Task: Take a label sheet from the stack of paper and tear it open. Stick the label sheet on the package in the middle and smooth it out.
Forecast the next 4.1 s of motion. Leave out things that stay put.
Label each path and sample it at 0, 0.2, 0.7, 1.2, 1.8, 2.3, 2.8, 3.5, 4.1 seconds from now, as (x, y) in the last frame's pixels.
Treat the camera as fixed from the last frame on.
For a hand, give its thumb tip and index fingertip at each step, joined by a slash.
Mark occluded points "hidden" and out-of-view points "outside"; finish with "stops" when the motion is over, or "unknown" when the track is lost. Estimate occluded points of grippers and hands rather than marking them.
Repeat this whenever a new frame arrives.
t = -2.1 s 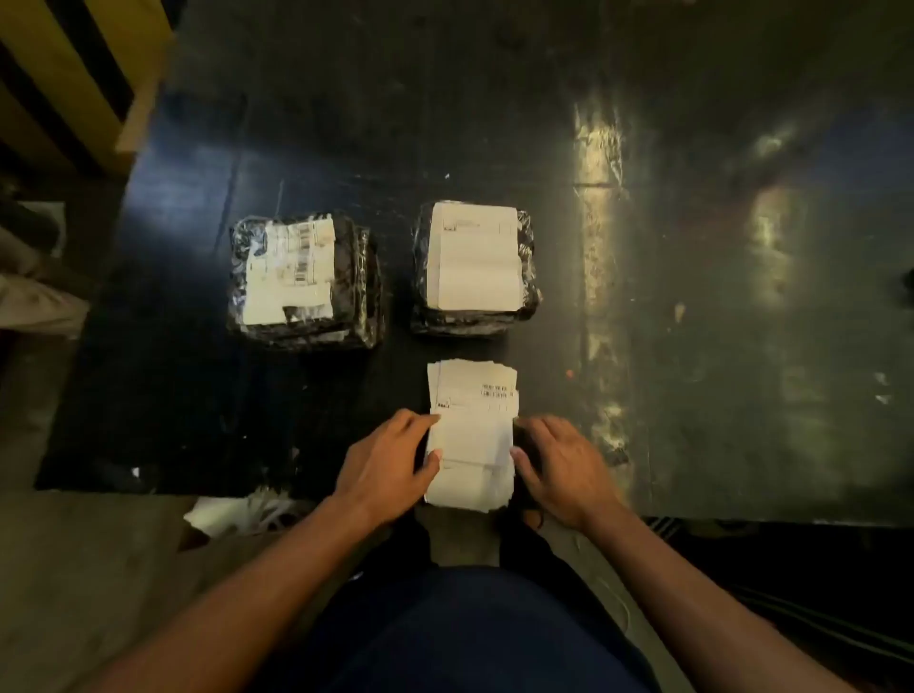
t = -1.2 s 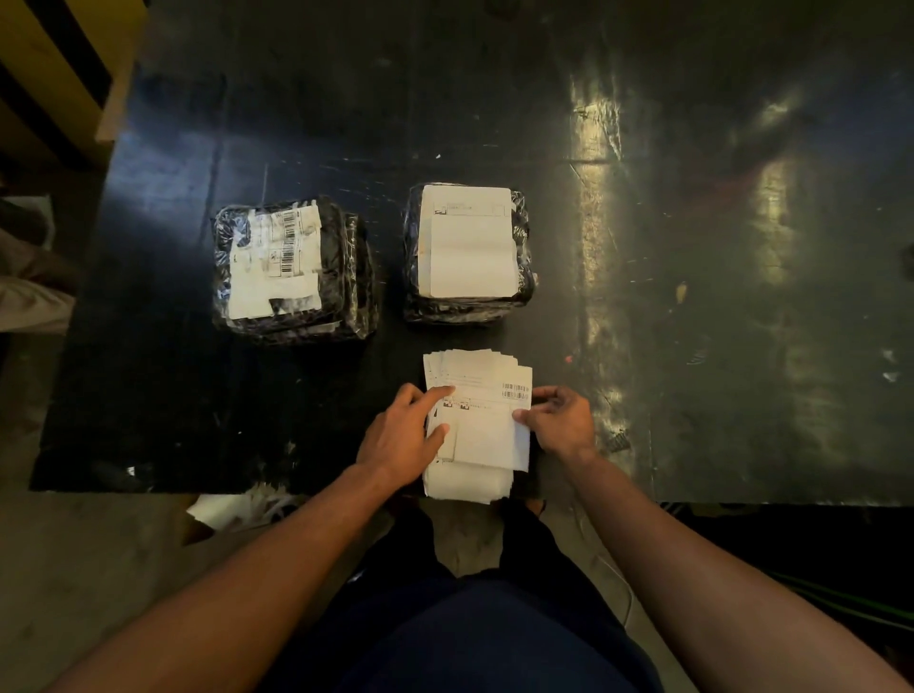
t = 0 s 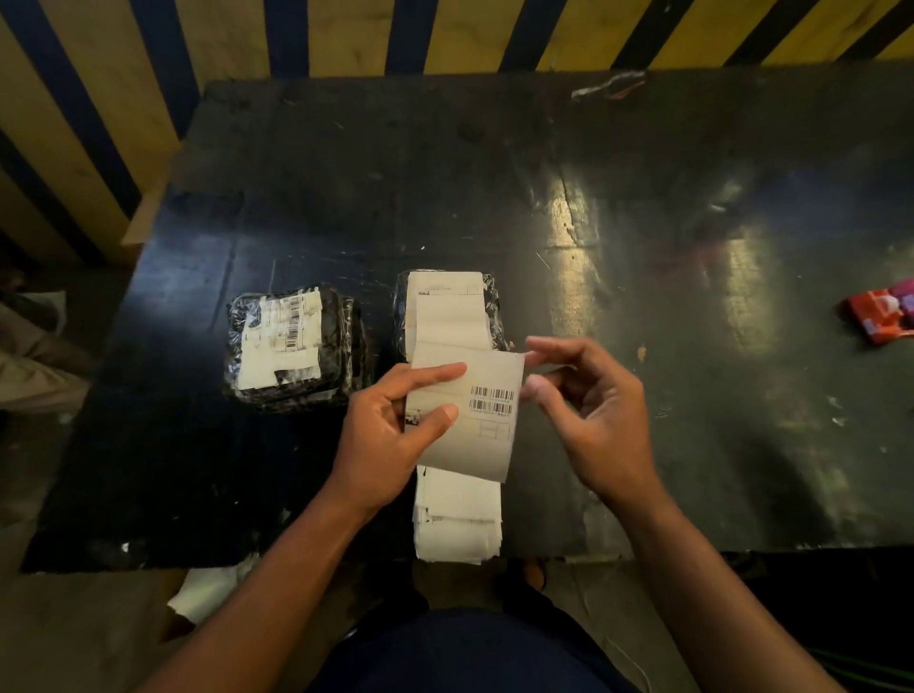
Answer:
white barcode shipping label: (464, 410) (459, 405) (461, 408) (471, 407) (523, 412) (511, 403) (476, 360) (448, 383) (423, 413)
white label backing paper: hidden hidden hidden hidden (531, 432) (525, 428) (513, 398) (550, 395) (558, 430)
left hand: (452, 410)/(458, 370) (446, 410)/(455, 367) (447, 414)/(456, 370) (462, 400)/(460, 361) (502, 380)/(499, 353) (475, 363)/(482, 341) (457, 362)/(454, 337) (384, 376)/(385, 357) (407, 392)/(408, 369)
right hand: (530, 382)/(531, 350) (530, 364)/(530, 335) (533, 362)/(535, 341) (528, 359)/(538, 341) (510, 364)/(524, 345) (501, 362)/(501, 353) (503, 357)/(503, 341) (596, 394)/(601, 380) (563, 427)/(555, 415)

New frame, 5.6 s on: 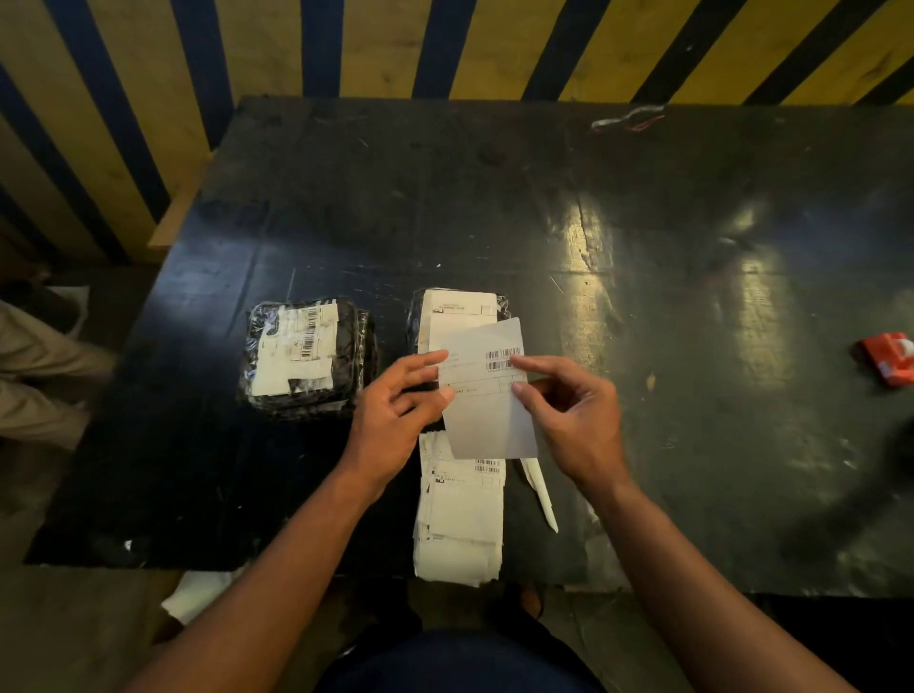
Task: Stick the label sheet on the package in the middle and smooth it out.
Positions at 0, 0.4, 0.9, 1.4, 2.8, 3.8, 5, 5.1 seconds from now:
white barcode shipping label: (486, 390) (482, 406) (468, 340) stops
left hand: (447, 394)/(443, 358) (451, 407)/(452, 376) (436, 339)/(441, 309) (436, 334)/(437, 303) (438, 348)/(452, 315) stops
right hand: (517, 386)/(517, 362) (509, 407)/(513, 383) (494, 338)/(499, 316) (487, 328)/(494, 307) (483, 358)/(472, 312) (475, 344)/(467, 308) (459, 427)/(462, 365) (483, 436)/(486, 372)

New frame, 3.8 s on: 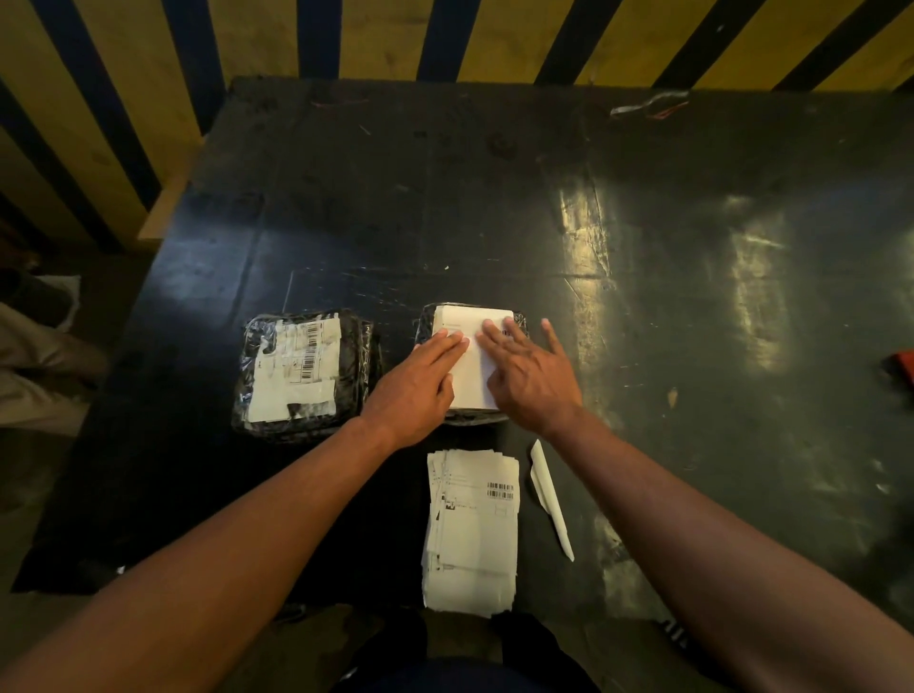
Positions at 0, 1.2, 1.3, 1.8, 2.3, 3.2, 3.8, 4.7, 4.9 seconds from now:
left hand: (450, 371)/(460, 330) (449, 378)/(460, 336) (450, 377)/(462, 335) (479, 438)/(482, 375) (464, 440)/(465, 373) (446, 395)/(450, 335) (475, 349)/(474, 300) (461, 382)/(441, 327) (463, 375)/(442, 321)
right hand: (489, 366)/(480, 325) (472, 457)/(476, 390) (498, 465)/(502, 398) (499, 416)/(496, 362) (490, 418)/(493, 362) (492, 429)/(495, 362) (486, 428)/(495, 361) (489, 377)/(509, 323) (494, 373)/(505, 325)

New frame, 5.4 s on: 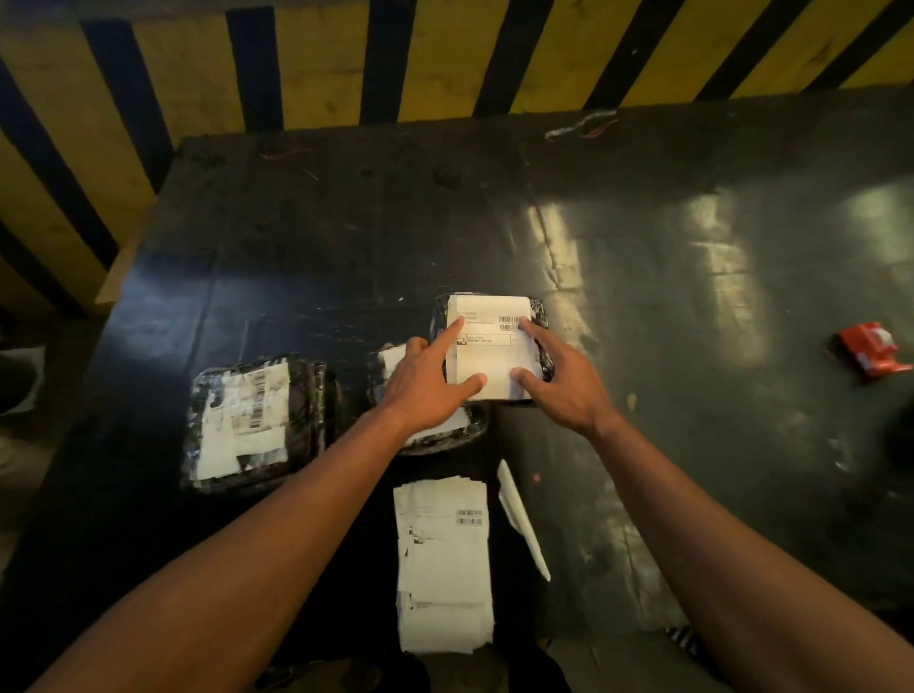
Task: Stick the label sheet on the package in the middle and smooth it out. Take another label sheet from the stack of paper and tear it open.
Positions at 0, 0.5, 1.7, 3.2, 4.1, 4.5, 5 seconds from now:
white barcode shipping label: (494, 347) (663, 361) (620, 456) stops
black plastic-wrapped package: (491, 349) (645, 369) (620, 425) stops
white barcode shipping label: (447, 542) (447, 542) (447, 542) (489, 534) (449, 476) (412, 460) (409, 468)
left hand: (481, 376)/(457, 316) (612, 414)/(593, 354) (411, 549)/(408, 512) (421, 567)/(416, 511) (431, 470)/(435, 423) (396, 484)/(401, 423) (385, 493)/(396, 433)
right hand: (513, 368)/(524, 322) (642, 405)/(649, 361) (472, 549)/(478, 522) (514, 524)/(504, 498) (495, 486)/(492, 438) (510, 427)/(501, 388) (502, 403)/(497, 379)

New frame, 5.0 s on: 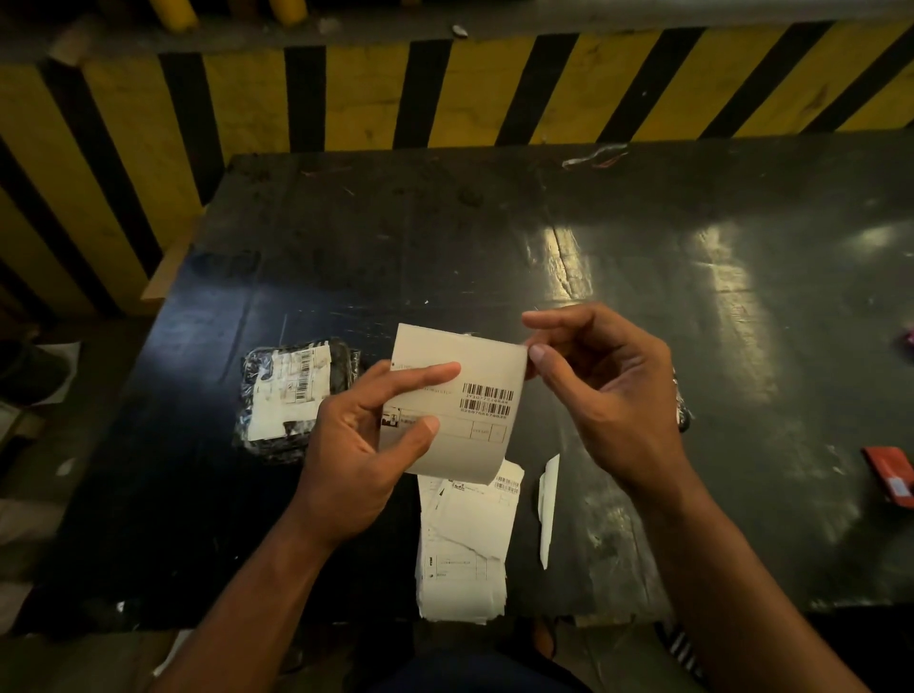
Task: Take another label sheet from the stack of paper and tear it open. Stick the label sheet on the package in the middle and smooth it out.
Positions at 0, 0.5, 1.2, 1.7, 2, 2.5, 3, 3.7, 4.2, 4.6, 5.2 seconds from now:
white barcode shipping label: (456, 403) (480, 370) (499, 392) (499, 402) (464, 376) (438, 397) (427, 431) (450, 463) (455, 435) (455, 435) (475, 434)
white label backing paper: hidden hidden (515, 417) (525, 441) (514, 398) (531, 402) (609, 430) (560, 508) (565, 534) stops
left hand: (435, 425)/(448, 372) (483, 388)/(473, 344) (465, 364)/(468, 345) (469, 374)/(462, 344) (447, 379)/(438, 346) (402, 403)/(393, 376) (393, 418)/(388, 393) (448, 450)/(440, 410) (447, 414)/(440, 385) (410, 376)/(413, 381) (449, 443)/(446, 415)
right hand: (535, 349)/(532, 330) (518, 353)/(525, 330) (508, 360)/(498, 357) (488, 362)/(488, 345) (509, 366)/(510, 348) (563, 400)/(571, 383) (615, 446)/(618, 425) (560, 500)/(567, 473) (466, 480)/(455, 454) (483, 454)/(467, 432) (496, 436)/(498, 409)

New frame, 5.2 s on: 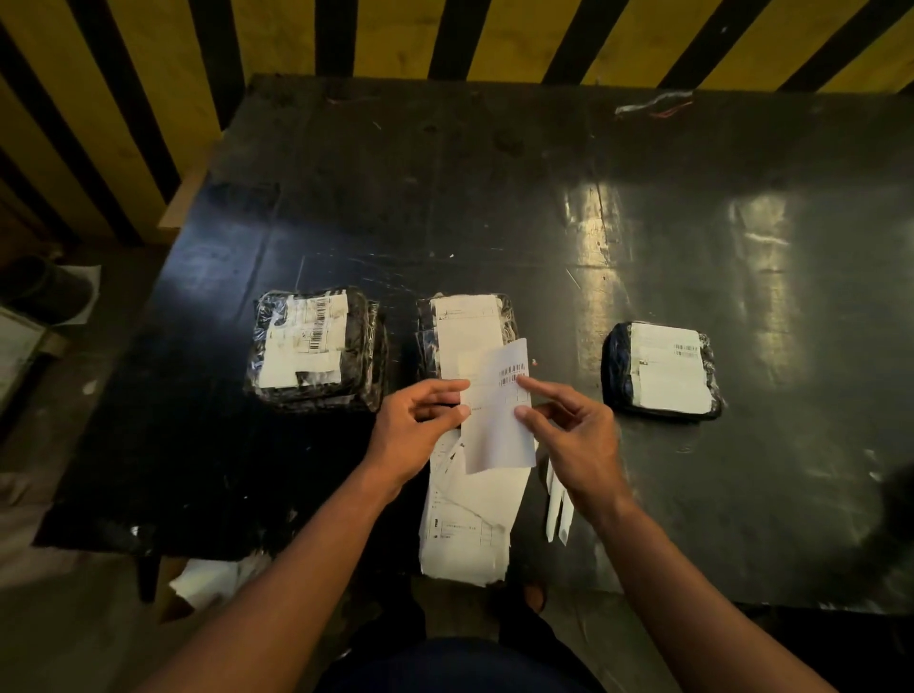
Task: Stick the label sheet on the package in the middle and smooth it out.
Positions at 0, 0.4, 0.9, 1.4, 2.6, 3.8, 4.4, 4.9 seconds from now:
white barcode shipping label: (496, 406) (488, 387) (476, 339) stops
left hand: (466, 412)/(465, 382) (449, 384)/(451, 362) (449, 341)/(447, 314) (445, 344)/(442, 316) (445, 358)/(451, 325) (455, 368)/(453, 327) (455, 368)/(457, 328) (454, 427)/(456, 366)
right hand: (518, 410)/(523, 382) (514, 388)/(517, 364) (504, 336)/(507, 319) (492, 335)/(494, 315) (470, 337)/(463, 306) (494, 375)/(479, 348) (509, 396)/(502, 365) (502, 382)/(485, 347)

